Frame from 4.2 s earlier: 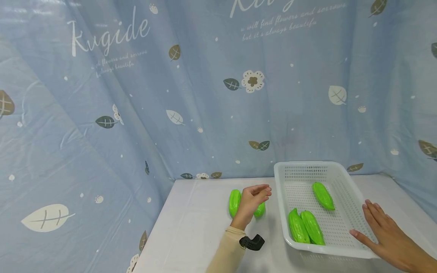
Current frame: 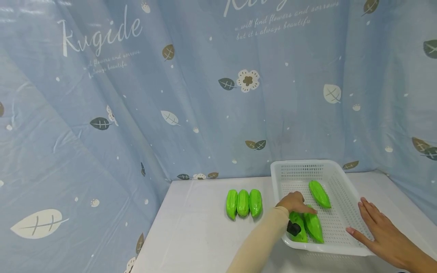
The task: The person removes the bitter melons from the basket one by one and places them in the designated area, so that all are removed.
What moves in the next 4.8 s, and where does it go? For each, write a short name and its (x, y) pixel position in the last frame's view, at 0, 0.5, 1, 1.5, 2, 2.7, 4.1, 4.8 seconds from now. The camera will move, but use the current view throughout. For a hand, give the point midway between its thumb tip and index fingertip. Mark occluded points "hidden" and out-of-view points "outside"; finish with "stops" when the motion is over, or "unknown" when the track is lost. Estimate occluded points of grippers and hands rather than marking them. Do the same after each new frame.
green bitter melon: (313, 225) (312, 221) (311, 217) (310, 206) (310, 203) (302, 194) (239, 182) (219, 186)

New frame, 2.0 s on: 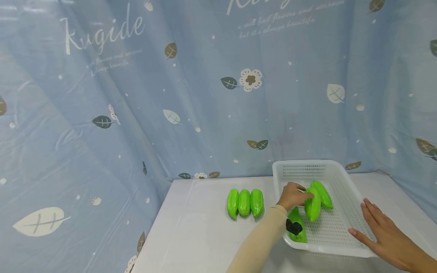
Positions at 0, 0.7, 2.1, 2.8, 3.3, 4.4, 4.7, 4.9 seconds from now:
green bitter melon: (312, 204) (305, 194) (241, 182) (221, 186) (219, 190) (220, 200) stops
left hand: (311, 195) (303, 186) (236, 174) (216, 179) (214, 183) (216, 195) stops

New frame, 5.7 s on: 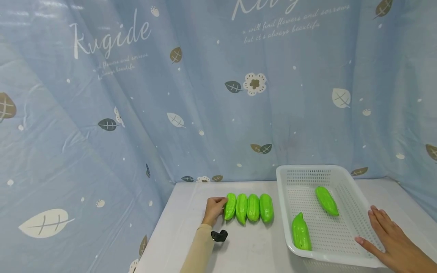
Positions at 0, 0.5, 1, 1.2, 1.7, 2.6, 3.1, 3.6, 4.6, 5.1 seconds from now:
green bitter melon: (266, 208) (276, 209) (272, 208) stops
left hand: (226, 201) (227, 200) (219, 194) (218, 188) (233, 173) (283, 168) (308, 180) (317, 192) unknown

